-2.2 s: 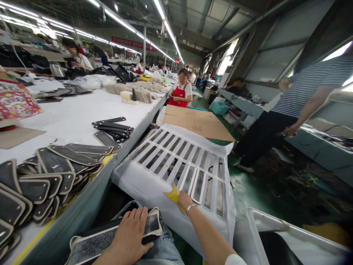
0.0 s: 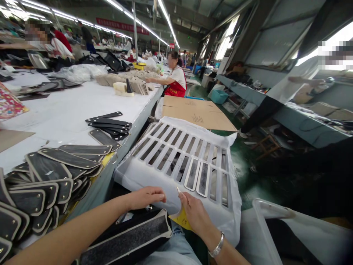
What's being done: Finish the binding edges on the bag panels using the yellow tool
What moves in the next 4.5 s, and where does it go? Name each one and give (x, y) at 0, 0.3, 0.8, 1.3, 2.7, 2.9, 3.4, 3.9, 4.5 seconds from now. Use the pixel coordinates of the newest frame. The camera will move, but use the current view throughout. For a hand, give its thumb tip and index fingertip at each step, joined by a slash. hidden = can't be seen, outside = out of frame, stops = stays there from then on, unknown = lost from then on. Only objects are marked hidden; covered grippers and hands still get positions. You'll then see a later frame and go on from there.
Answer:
yellow forked plastic tool: (181, 218) (179, 243) (173, 222) (170, 217) (171, 224) (172, 230) (180, 229) (185, 238) (190, 249)
black bag with gray, beige-edged base: (122, 243) (128, 237) (131, 233) (130, 232) (130, 237) (126, 244) (125, 247) (125, 256) (122, 256)
left hand: (167, 201)/(166, 208) (159, 217)/(167, 210) (152, 222)/(171, 212) (152, 221)/(167, 218) (159, 209)/(169, 213) (160, 215)/(169, 212) (159, 209)/(163, 213) (166, 215)/(170, 216) (167, 243)/(164, 207)
right hand: (180, 194)/(179, 204) (181, 244)/(179, 261) (172, 202)/(175, 214) (165, 203)/(169, 206) (159, 210)/(167, 212) (161, 213)/(166, 217) (166, 214)/(179, 222) unknown

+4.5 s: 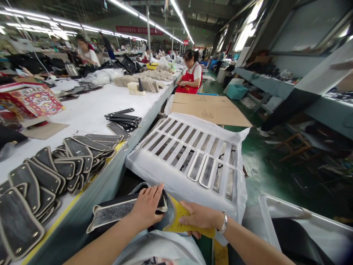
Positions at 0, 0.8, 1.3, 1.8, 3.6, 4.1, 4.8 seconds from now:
yellow forked plastic tool: (181, 217) (173, 205) (170, 205) (167, 201) hidden (175, 168) (176, 171)
black bag with gray, beige-edged base: (126, 213) (125, 210) (124, 209) (122, 206) (125, 210) stops
left hand: (163, 213)/(163, 185) (157, 209)/(166, 183) (154, 223)/(164, 187) (157, 214)/(161, 180) (157, 221)/(159, 191) (158, 218)/(158, 190) (158, 219)/(159, 190)
right hand: (178, 220)/(180, 216) (171, 208)/(172, 206) (165, 210)/(168, 209) (161, 204)/(164, 204) unknown

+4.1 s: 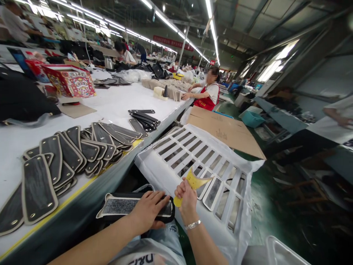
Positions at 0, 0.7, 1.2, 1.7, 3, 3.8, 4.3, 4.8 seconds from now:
yellow forked plastic tool: (192, 183) (194, 186) (189, 183) (178, 178) (115, 191) (120, 195) (127, 200) (128, 192)
left hand: (164, 228)/(169, 198) (164, 229)/(169, 199) (166, 228)/(169, 199) (167, 230)/(169, 199) (85, 195)/(113, 191) (97, 204)/(107, 200) (107, 194)/(116, 188) (108, 191)/(118, 192)
right hand: (186, 178)/(185, 180) (186, 181)/(185, 181) (181, 177)/(181, 178) (171, 175)/(169, 185) (101, 184)/(114, 183) (103, 190)/(113, 189) (116, 189)/(126, 192) (119, 176)/(129, 187)

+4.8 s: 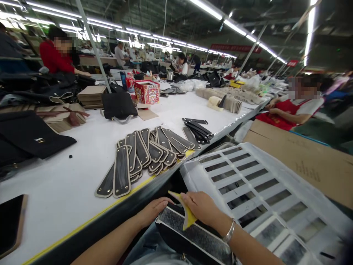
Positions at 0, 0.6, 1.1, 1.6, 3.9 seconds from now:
yellow forked plastic tool: (188, 213) (168, 192) hidden hidden hidden
black bag with gray, beige-edged base: (190, 237) (180, 241) (185, 239) (189, 237) hidden
left hand: (168, 201)/(174, 205) (161, 208)/(169, 198) unknown
right hand: (182, 192)/(187, 206) (170, 174)/(165, 189) unknown

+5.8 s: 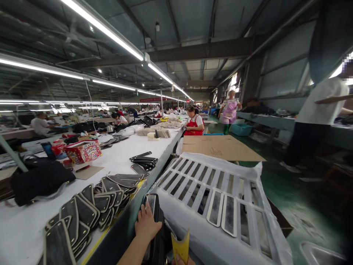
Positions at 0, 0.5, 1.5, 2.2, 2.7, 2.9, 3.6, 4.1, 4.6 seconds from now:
yellow forked plastic tool: hidden (199, 251) (190, 215) (185, 211) (185, 211) (186, 211) (185, 215) (188, 213) (189, 208)
black bag with gray, beige-edged base: (153, 230) (147, 235) (160, 231) (169, 223) (168, 223) (170, 225) (171, 227) (172, 224) (172, 216)
left hand: (157, 223)/(146, 204) (148, 232)/(152, 206) (172, 209)/(174, 206) (174, 197)/(188, 212) (176, 200)/(185, 209) (176, 202)/(184, 211) (176, 205)/(180, 217) (176, 204)/(181, 218) (178, 202)/(185, 208)

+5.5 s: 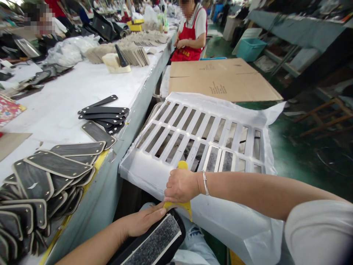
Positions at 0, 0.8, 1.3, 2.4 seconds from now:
yellow forked plastic tool: (183, 204) (188, 219) (202, 214) (172, 195)
black bag with gray, beige-edged base: (151, 244) (146, 243) (137, 248) outside
left hand: (166, 208)/(176, 205) (167, 201)/(179, 207) (160, 210)/(172, 203) (155, 236)/(169, 210)
right hand: (164, 200)/(173, 194) (177, 202)/(185, 206) (189, 191)/(198, 206) (172, 169)/(163, 190)

